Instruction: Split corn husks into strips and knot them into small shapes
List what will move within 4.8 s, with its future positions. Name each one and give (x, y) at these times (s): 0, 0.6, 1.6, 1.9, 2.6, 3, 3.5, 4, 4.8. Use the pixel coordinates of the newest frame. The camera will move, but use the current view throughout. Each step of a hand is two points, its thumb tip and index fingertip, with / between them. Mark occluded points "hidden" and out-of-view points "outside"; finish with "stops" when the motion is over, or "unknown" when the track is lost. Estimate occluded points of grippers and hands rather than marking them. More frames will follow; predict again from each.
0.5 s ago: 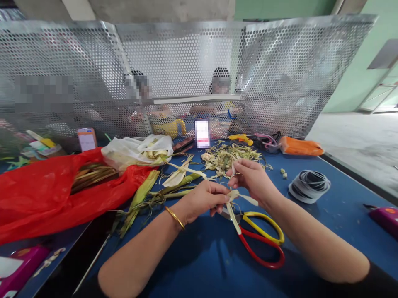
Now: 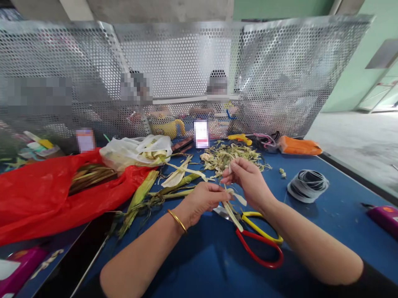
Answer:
knotted pale corn husk strips: (228, 196) (219, 179) (214, 177) (213, 181) (210, 174) (210, 178) (225, 188) (222, 186) (214, 181)
left hand: (238, 196)/(233, 202) (226, 182)/(220, 187) (222, 175)/(219, 178) (221, 173)/(218, 177) (212, 165)/(214, 170) (218, 172)/(216, 175) (234, 188)/(232, 194) (230, 185)/(228, 189) (224, 177)/(219, 177)
right hand: (228, 163)/(231, 170) (222, 172)/(225, 178) (214, 190)/(210, 190) (215, 194)/(209, 194) (223, 173)/(222, 176) (222, 180)/(225, 190) (221, 178)/(227, 183) (227, 170)/(224, 168) (213, 196)/(213, 198)

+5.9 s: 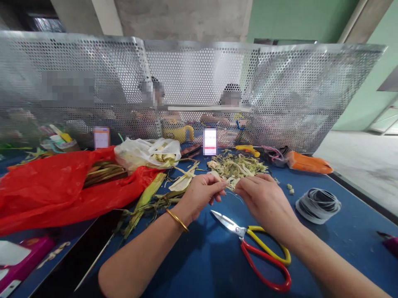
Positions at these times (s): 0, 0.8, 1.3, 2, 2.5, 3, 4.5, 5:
knotted pale corn husk strips: (224, 185) (227, 189) (231, 197) (229, 195) (225, 186) (222, 185) (229, 187) (230, 185)
left hand: (232, 183)/(224, 191) (229, 181)/(230, 191) (237, 195)/(230, 204) (229, 195)/(230, 205) (231, 188)/(232, 189) (230, 183)/(230, 182) (233, 185)/(230, 186) (237, 189)/(233, 188)
right hand: (238, 187)/(241, 199) (241, 183)/(235, 179) (234, 187)/(234, 197) (242, 177)/(244, 183) (234, 189)/(228, 190) (229, 196)/(219, 193) (232, 185)/(230, 188) (231, 181)/(233, 191)

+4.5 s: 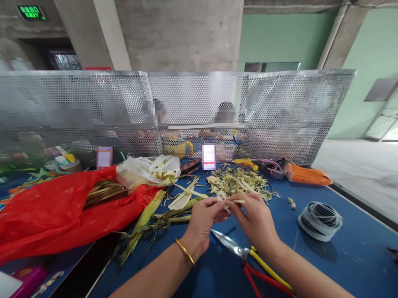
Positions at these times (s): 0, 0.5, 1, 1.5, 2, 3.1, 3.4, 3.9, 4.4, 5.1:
knotted pale corn husk strips: (227, 204) (228, 201) (218, 203) (228, 204) (229, 204) (226, 204) (225, 202) (227, 203) (229, 205) (229, 210)
left hand: (231, 201)/(229, 202) (235, 205)/(231, 205) (223, 197)/(222, 197) (234, 210)/(231, 214) (235, 208)/(226, 206) (232, 207)/(220, 204) (227, 201)/(218, 199) (230, 205)/(221, 203) (231, 209)/(224, 205) (232, 215)/(226, 211)
right hand: (229, 201)/(228, 205) (229, 197)/(232, 207) (227, 209)/(222, 210) (233, 201)/(238, 207) (232, 202)/(237, 211) (229, 198)/(229, 201) (235, 202)/(229, 201) (235, 190)/(236, 203) (234, 209)/(241, 220) (231, 208)/(237, 216)

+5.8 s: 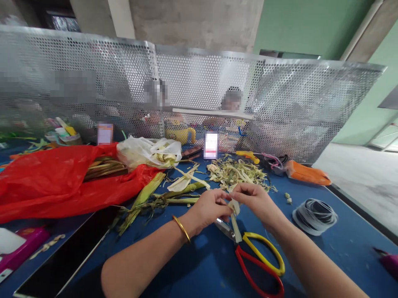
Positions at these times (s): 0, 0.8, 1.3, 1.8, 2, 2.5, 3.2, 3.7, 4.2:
knotted pale corn husk strips: (233, 208) (240, 223) (230, 203) (223, 189) (223, 189) (222, 187) (218, 187) (224, 192) (227, 199)
left hand: (233, 214)/(235, 208) (249, 225)/(241, 231) (236, 206)/(232, 210) (233, 194)/(228, 196) (233, 192)/(228, 195) (231, 189)/(226, 193) (225, 179)/(222, 190) (232, 195)/(223, 199) (237, 200)/(228, 206)
right hand: (230, 194)/(238, 202) (228, 189)/(235, 199) (231, 190)/(233, 196) (219, 212)/(213, 211) (219, 208)/(214, 206) (220, 208)/(216, 208) (227, 193)/(229, 201) (232, 190)/(235, 200) (231, 186)/(237, 197)

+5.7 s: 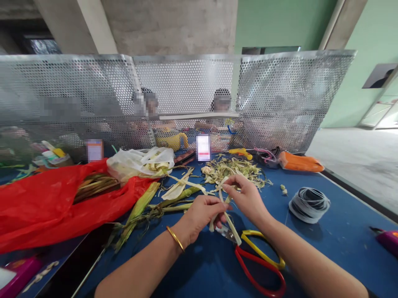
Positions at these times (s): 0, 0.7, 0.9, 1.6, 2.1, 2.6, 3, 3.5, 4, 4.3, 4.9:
knotted pale corn husk strips: (224, 206) (211, 193) (212, 191) (213, 192) (212, 190) (214, 186) (214, 192) (222, 199) (218, 197) (221, 198) (222, 201)
left hand: (232, 205)/(231, 213) (220, 187)/(220, 195) (220, 186)/(218, 192) (218, 189)/(217, 189) (216, 189)/(215, 185) (219, 187)/(216, 191) (218, 191)/(215, 193) (231, 202)/(224, 213) (223, 189)/(226, 202) (228, 200)/(224, 207) (228, 199)/(228, 206)
right hand: (226, 185)/(227, 187) (228, 197)/(213, 191) (219, 203)/(209, 200) (219, 204)/(213, 206) (220, 190)/(220, 188) (217, 194)/(221, 207) (219, 194)/(220, 200) (221, 191)/(226, 199) (225, 182)/(227, 193) (224, 186)/(227, 191) (229, 183)/(226, 182)

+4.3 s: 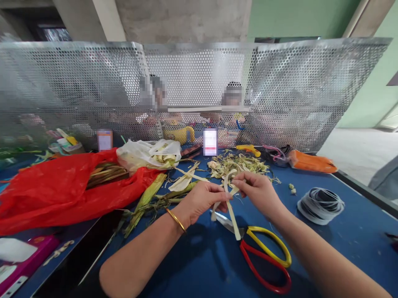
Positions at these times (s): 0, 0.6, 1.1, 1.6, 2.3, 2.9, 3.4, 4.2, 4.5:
knotted pale corn husk strips: (228, 194) (229, 196) (221, 180) (222, 185) (221, 188) (230, 203) (226, 196) (230, 202) (231, 199)
left hand: (237, 196)/(232, 203) (236, 195)/(235, 202) (224, 182)/(223, 185) (229, 188)/(226, 188) (226, 183)/(224, 186) (241, 204)/(235, 214) (235, 194)/(229, 201) (234, 199)/(238, 200) (233, 198)/(234, 196)
right hand: (232, 181)/(234, 187) (237, 179)/(234, 178) (222, 201)/(216, 200) (216, 210)/(212, 208) (229, 191)/(236, 203) (228, 188)/(234, 198) (234, 184)/(239, 193) (236, 210)/(233, 215) (241, 206)/(242, 214)

